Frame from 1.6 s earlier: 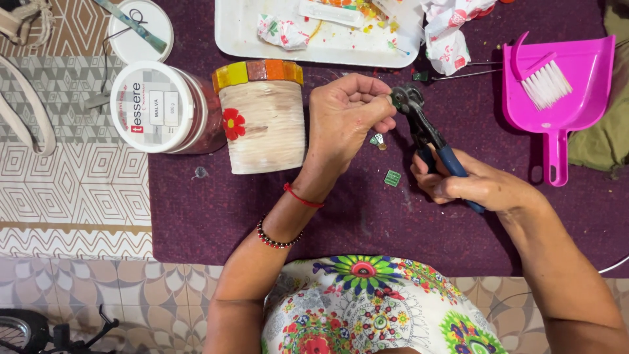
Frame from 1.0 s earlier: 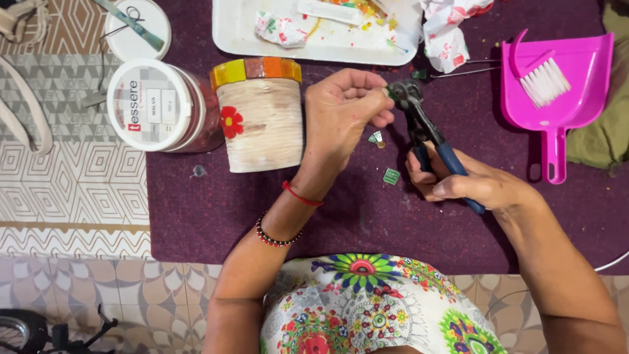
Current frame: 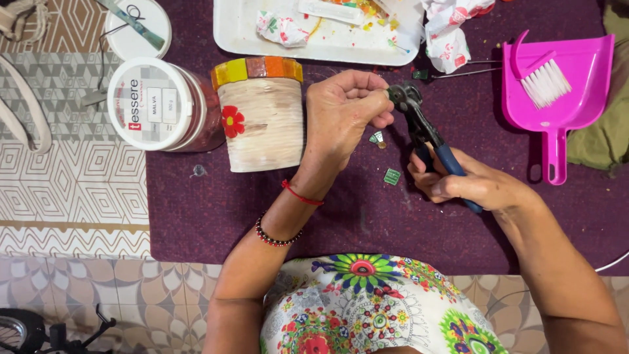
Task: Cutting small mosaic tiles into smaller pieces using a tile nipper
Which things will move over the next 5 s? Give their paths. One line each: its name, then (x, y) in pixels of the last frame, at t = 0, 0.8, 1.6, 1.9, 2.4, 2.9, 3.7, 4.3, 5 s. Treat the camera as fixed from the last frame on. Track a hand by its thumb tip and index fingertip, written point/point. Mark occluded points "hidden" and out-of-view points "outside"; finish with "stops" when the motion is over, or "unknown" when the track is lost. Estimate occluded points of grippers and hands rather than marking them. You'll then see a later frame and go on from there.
blue-handled tile nipper: (427, 136) (427, 137) (426, 135) (430, 135) (426, 137) (423, 134) (434, 121) (428, 125) (444, 114)
small green mosaic tile piece: (391, 94) (393, 95) (394, 96) (394, 95) (390, 93) (386, 93) (394, 82) (393, 85) (388, 74)
left hand: (388, 100)/(387, 88) (388, 99)/(389, 89) (389, 100)/(389, 91) (388, 101)/(391, 91) (384, 100)/(385, 90) (380, 99)/(382, 89) (393, 84)/(384, 77) (391, 86)/(389, 84) (384, 88)/(390, 61)
right hand: (437, 195)/(422, 174) (437, 200)/(426, 179) (429, 189)/(428, 176) (443, 198)/(423, 179) (437, 197)/(424, 177) (425, 189)/(427, 176) (447, 185)/(422, 162) (433, 184)/(426, 167) (455, 176)/(436, 157)

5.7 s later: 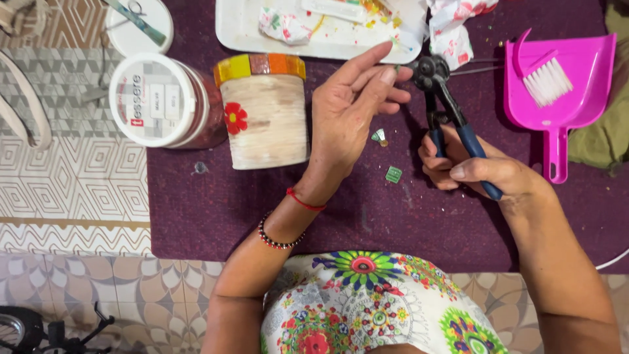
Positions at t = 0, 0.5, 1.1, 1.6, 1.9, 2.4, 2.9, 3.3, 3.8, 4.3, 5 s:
blue-handled tile nipper: (446, 113) (447, 113) (449, 113) (436, 129) (433, 130) (429, 130) (430, 131) (429, 131) (434, 131) (431, 133) (428, 132)
small green mosaic tile piece: (395, 70) (382, 71) (405, 78) (402, 89) (398, 90) (394, 92) stops
left hand: (389, 73)/(391, 46) (381, 73)/(392, 63) (398, 85)/(400, 71) (399, 93)/(398, 87) (396, 94)/(393, 90) (391, 95)/(391, 90) (388, 99)/(388, 94) (388, 98)/(388, 93) (393, 96)/(390, 91) (388, 101)/(390, 95) (388, 98)/(386, 96)
right hand: (459, 179)/(435, 157) (459, 180)/(435, 157) (461, 183)/(436, 157) (457, 195)/(424, 170) (452, 193)/(426, 172) (442, 190)/(426, 173) (446, 191)/(428, 175) (435, 186)/(433, 174) (454, 193)/(427, 175) (447, 191)/(429, 176) (436, 189)/(430, 176)

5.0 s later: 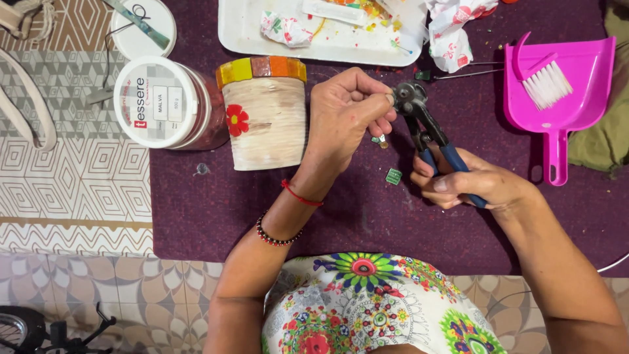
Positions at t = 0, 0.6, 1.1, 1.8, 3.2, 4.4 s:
blue-handled tile nipper: (429, 134) (443, 126) (434, 134) (430, 134) (438, 137) (434, 139)
right hand: (437, 191)/(430, 178) (459, 189)/(435, 170) (452, 196)/(427, 174) (444, 195)/(424, 175) (462, 199)/(431, 180) (451, 198)/(433, 181)

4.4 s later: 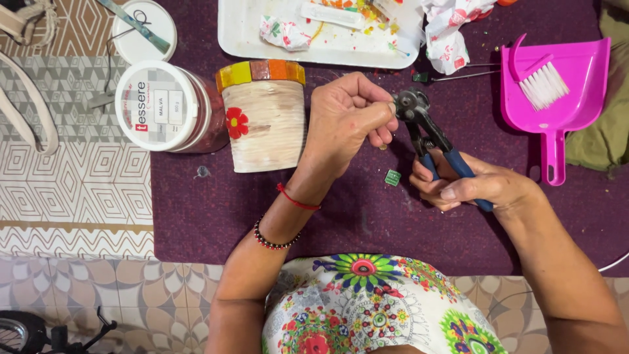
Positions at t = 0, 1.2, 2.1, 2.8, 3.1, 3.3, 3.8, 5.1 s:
blue-handled tile nipper: (431, 140) (446, 127) (447, 121) (446, 123) (440, 129) (434, 133) stops
small green mosaic tile piece: (396, 105) (399, 88) (389, 80) (394, 82) (400, 88) (398, 92) (397, 92) (400, 99)
left hand: (387, 113)/(389, 106) (397, 92)/(384, 89) (393, 85)/(382, 82) (394, 88)/(393, 82) (395, 96)/(394, 75) (395, 98)/(395, 84) (394, 95)/(391, 89) (397, 105)/(397, 98)
right hand: (449, 199)/(431, 182) (466, 191)/(439, 173) (463, 186)/(435, 166) (461, 190)/(433, 166) (459, 195)/(429, 172) (451, 195)/(425, 173) (444, 195)/(423, 174) (434, 188)/(430, 174)

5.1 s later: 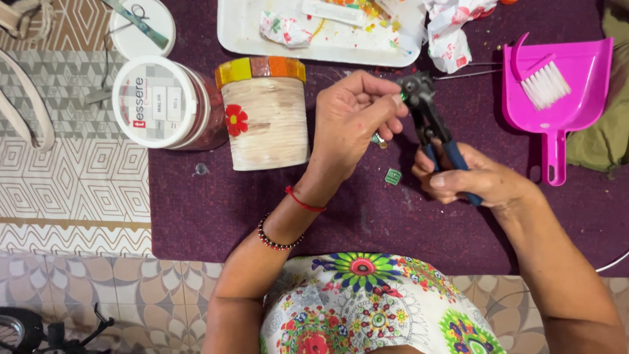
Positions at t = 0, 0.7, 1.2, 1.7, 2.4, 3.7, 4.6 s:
blue-handled tile nipper: (433, 128) (445, 141) (454, 137) stops
small green mosaic tile piece: (402, 96) hidden hidden (391, 128) (391, 128) (388, 133) (390, 135)
left hand: (399, 102)/(399, 95) (389, 128)/(395, 126) (401, 121)/(408, 118) (383, 131)/(378, 102) (369, 139)/(363, 108) (366, 145)/(373, 112) (379, 176)/(389, 154)
right hand: (436, 187)/(431, 172) (429, 184)/(478, 123) (421, 172)/(474, 130) (393, 132)/(392, 130) (402, 121)/(396, 114) (390, 131)/(394, 129) (437, 152)/(430, 153)

